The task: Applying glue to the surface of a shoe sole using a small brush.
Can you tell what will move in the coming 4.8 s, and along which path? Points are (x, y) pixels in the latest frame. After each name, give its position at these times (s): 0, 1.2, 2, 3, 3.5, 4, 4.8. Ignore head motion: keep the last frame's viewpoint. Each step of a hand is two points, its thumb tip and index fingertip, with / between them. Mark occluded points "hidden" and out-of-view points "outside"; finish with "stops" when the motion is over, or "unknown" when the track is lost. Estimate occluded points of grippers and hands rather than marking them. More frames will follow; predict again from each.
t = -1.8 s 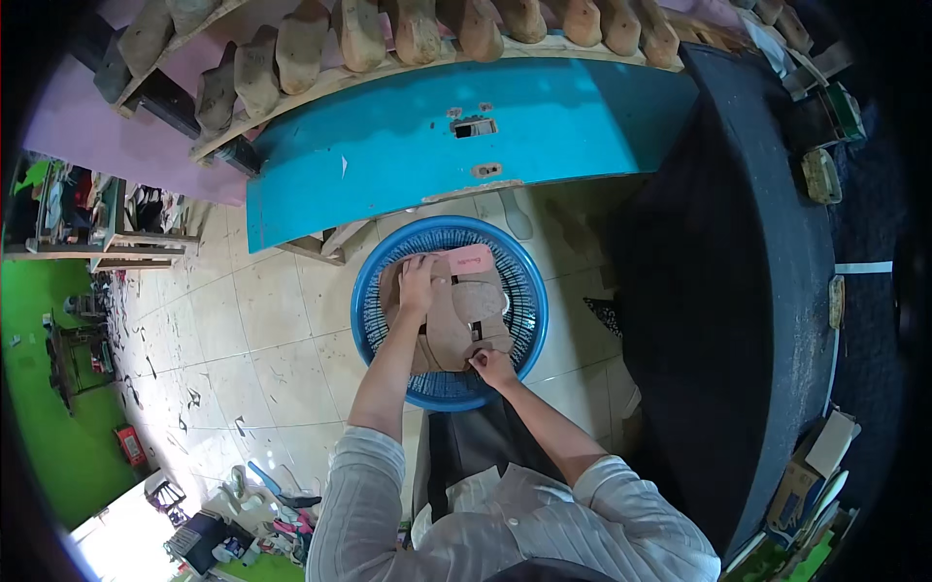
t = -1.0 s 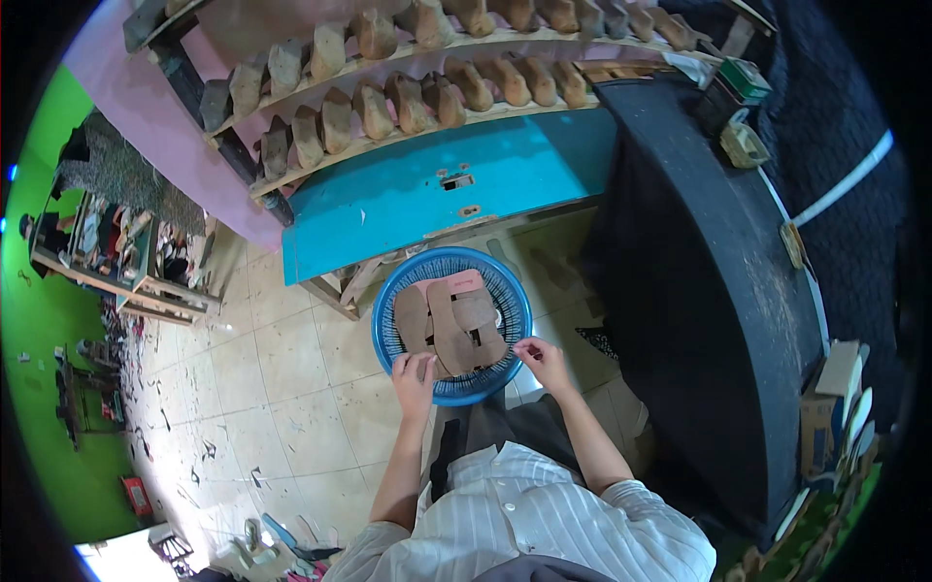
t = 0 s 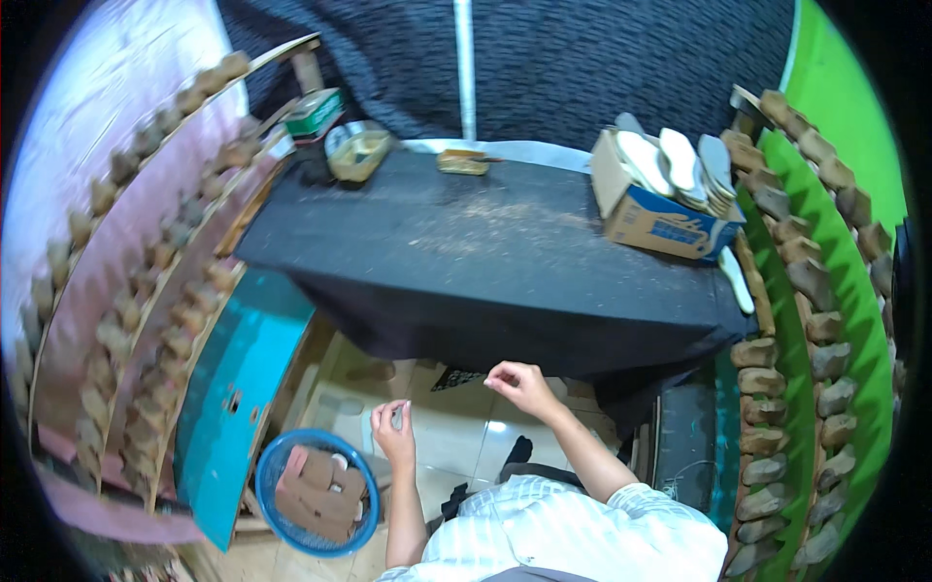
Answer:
tan shoe sole with grey backing: (715, 164) (716, 158) (600, 156) (417, 183) (419, 181) (427, 183) (442, 181)
glue brush with dark and red handle: (475, 157) (475, 157) (475, 157) (475, 157) (483, 155) (477, 137) (460, 142)
left hand: (407, 406)/(403, 405) (567, 236)/(566, 232) (552, 259)/(546, 251) (393, 196)/(433, 197) (404, 201)/(442, 202) (411, 205)/(450, 207) (429, 206)/(462, 214)
right hand: (488, 382)/(491, 378) (715, 191)/(728, 185) (654, 204)/(632, 202) (484, 193)/(496, 189) (489, 163)/(491, 157) (489, 147)/(490, 143) (468, 163)/(467, 149)

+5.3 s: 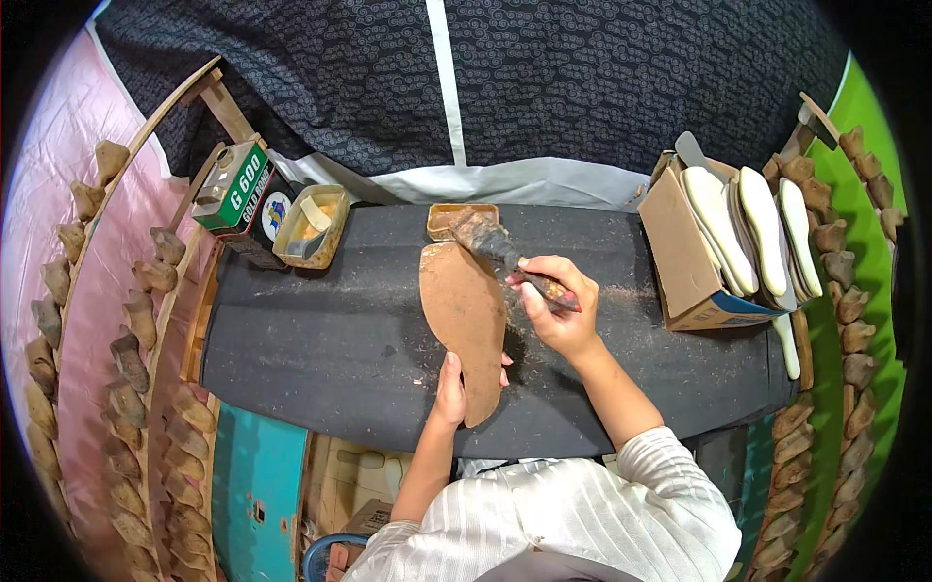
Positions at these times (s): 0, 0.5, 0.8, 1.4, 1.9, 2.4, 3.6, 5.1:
glue brush with dark and red handle: (518, 266) (541, 277) (552, 267) (532, 302) (512, 323) (505, 340) (526, 303) (472, 344)
left hand: (445, 351)/(493, 345) (453, 340)/(502, 340) (449, 343)/(502, 341) (453, 345)/(497, 339) (444, 348)/(493, 341) (441, 353)/(485, 337) (437, 353)/(487, 341) (442, 347)/(469, 332)
right hand: (522, 288)/(525, 266) (538, 308)/(543, 283) (552, 291)/(556, 272) (537, 334)/(539, 311) (525, 351)/(524, 330) (515, 365)/(510, 346) (540, 335)/(538, 317) (492, 379)/(480, 351)

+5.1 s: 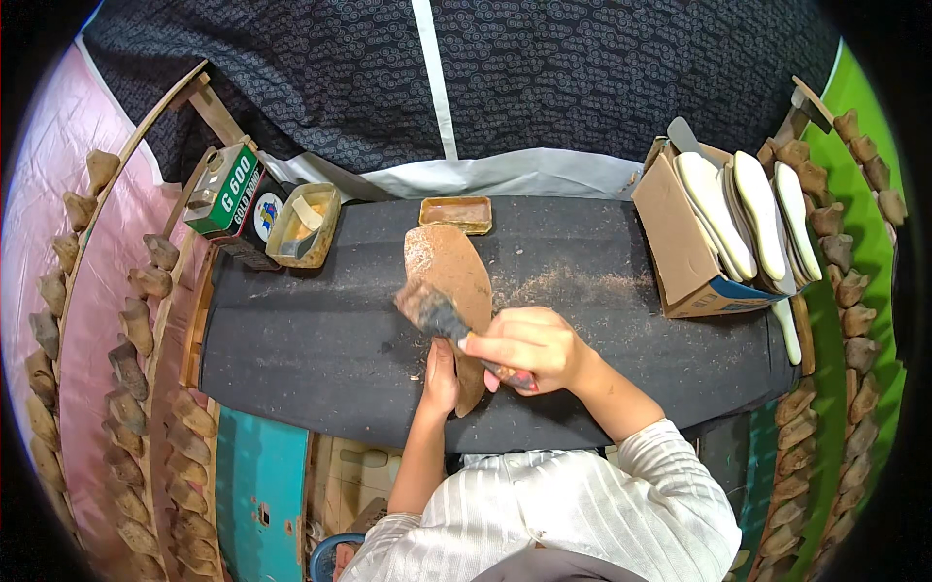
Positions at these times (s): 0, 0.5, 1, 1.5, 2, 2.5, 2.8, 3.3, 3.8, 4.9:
tan shoe sole with grey backing: (456, 316) (452, 314) (463, 320) (457, 320) (453, 322) (456, 322) (437, 324) (407, 330) (427, 324) (437, 322)
glue brush with dark and red handle: (465, 336) (495, 333) (489, 306) (492, 346) (493, 304) (493, 301) (498, 213) (479, 217) (469, 291) (486, 295)
left hand: (437, 341)/(464, 325) (431, 336)/(467, 324) (439, 336)/(488, 331) (429, 334)/(476, 327) (423, 335)/(478, 334) (427, 331)/(482, 336) (407, 338)/(467, 331) (380, 362)/(442, 340) (401, 348)/(456, 334) (412, 345)/(466, 333)
right hand: (488, 371)/(474, 343) (506, 368)/(499, 330) (499, 351)/(494, 315) (503, 372)/(488, 343) (507, 339)/(493, 312) (518, 323)/(498, 295) (525, 228)/(512, 206) (491, 218)/(478, 208) (480, 324)/(472, 295) (500, 339)/(492, 306)

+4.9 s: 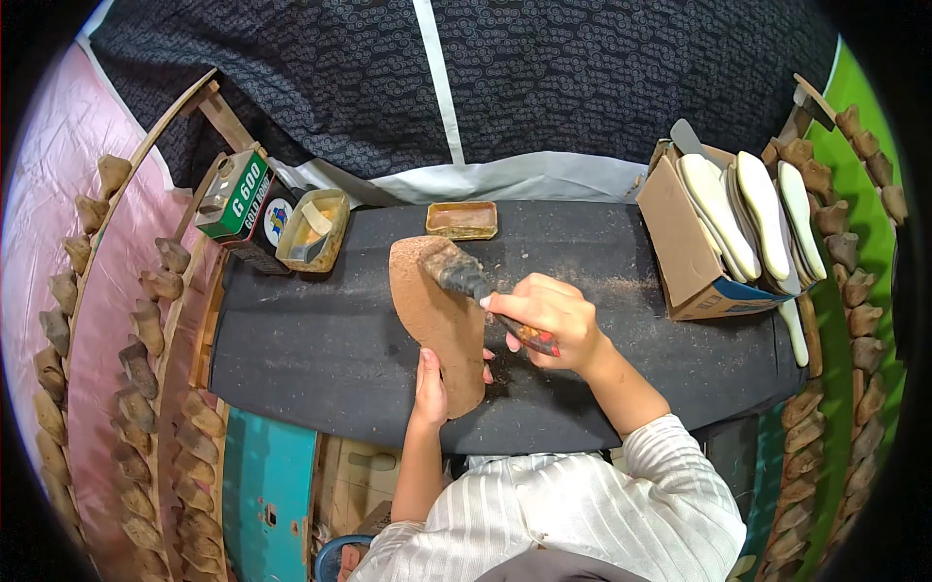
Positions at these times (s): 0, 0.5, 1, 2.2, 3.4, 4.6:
tan shoe sole with grey backing: (443, 324) (439, 324) (429, 326) (399, 336) (424, 329) (406, 319)
glue brush with dark and red handle: (488, 297) (502, 315) (505, 302) (485, 214) (482, 308) (481, 358)
left hand: (418, 347)/(471, 336) (414, 345)/(471, 338) (403, 347)/(463, 340) (378, 348)/(423, 327) (398, 347)/(460, 339) (366, 339)/(417, 305)
right hand: (502, 341)/(494, 307) (519, 341)/(501, 313) (517, 330)/(503, 298) (493, 215)/(486, 207) (502, 325)/(480, 306) (491, 382)/(480, 354)

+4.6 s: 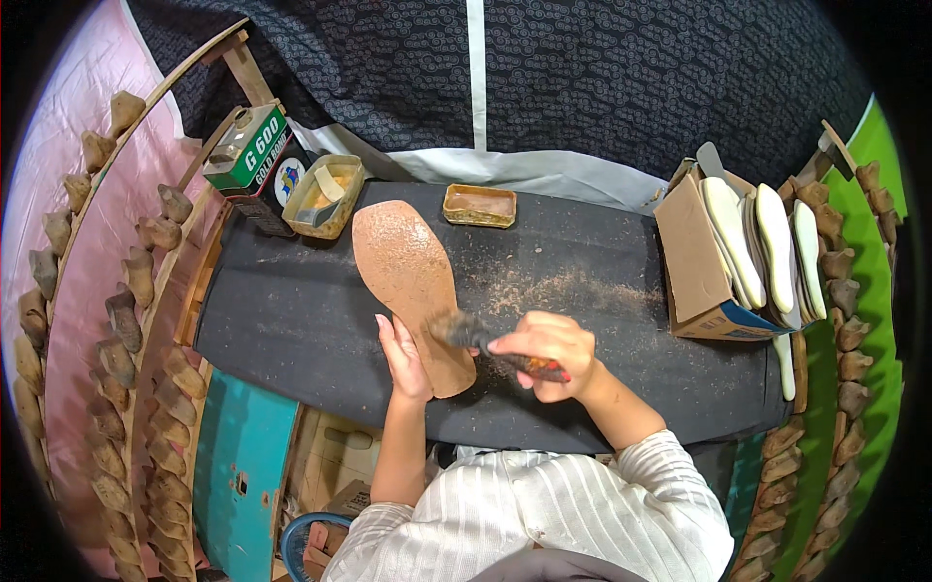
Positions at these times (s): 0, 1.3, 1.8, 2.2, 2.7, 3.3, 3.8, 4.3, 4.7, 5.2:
tan shoe sole with grey backing: (415, 297) (397, 303) (428, 297) (440, 295) (432, 293) (419, 293) (423, 293) (395, 299) (386, 303) (380, 306)
glue brush with dark and red handle: (495, 346) (495, 204) (450, 332) (457, 326) (481, 338) (487, 353) (476, 349) (465, 372) (469, 373) (476, 383)
left hand: (371, 312)/(428, 284) (369, 324)/(428, 305) (400, 313)/(449, 301) (407, 314)/(456, 303) (402, 309)/(451, 294) (390, 312)/(441, 296) (371, 316)/(440, 291) (361, 317)/(436, 299) (361, 321)/(432, 295) (355, 322)/(405, 287)
right hand: (503, 372)/(496, 342) (512, 210)/(501, 195) (470, 362)/(450, 332) (477, 363)/(462, 329) (496, 360)/(480, 333) (504, 376)/(484, 351) (497, 382)/(475, 356) (492, 397)/(469, 381) (493, 396)/(472, 382) (498, 409)/(477, 389)

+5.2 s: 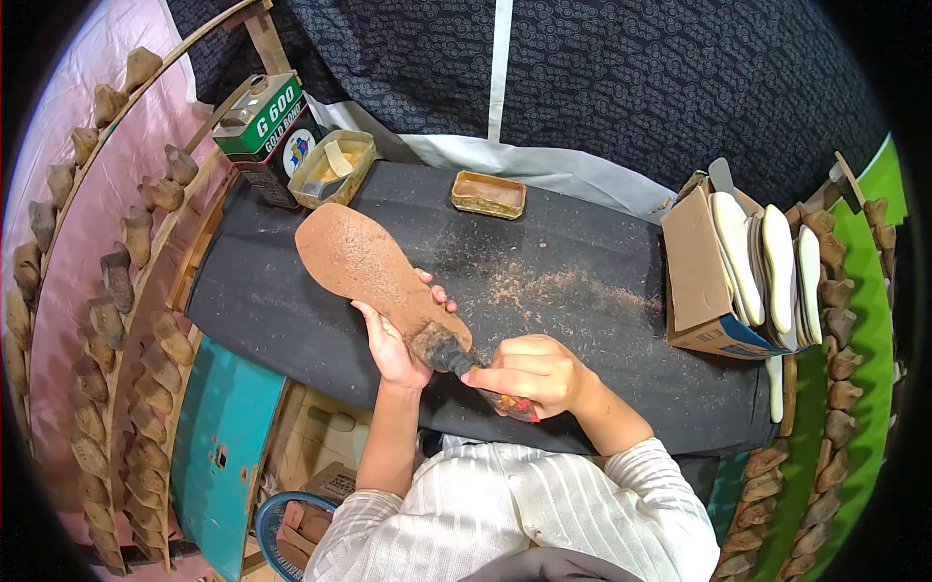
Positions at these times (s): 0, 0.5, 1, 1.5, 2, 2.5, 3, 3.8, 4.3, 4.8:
tan shoe sole with grey backing: (380, 284) (372, 287) stops
glue brush with dark and red handle: (472, 370) (488, 357) (490, 382) (483, 394) (476, 384) (487, 365) (495, 352) (481, 367) (487, 373) (499, 355)
left hand: (354, 298)/(408, 266) (342, 300)/(386, 264) (330, 303)/(381, 268) (331, 303)/(386, 272) (336, 299)/(387, 269) (337, 298)/(385, 267) stops
right hand: (492, 398)/(473, 376) (511, 383)/(491, 362) (518, 403)/(495, 384) (515, 403)/(488, 390) (507, 402)/(486, 383) (517, 386)/(489, 368) (524, 378)/(499, 354) (505, 393)/(483, 373) (498, 390)/(486, 371) (522, 380)/(502, 352)

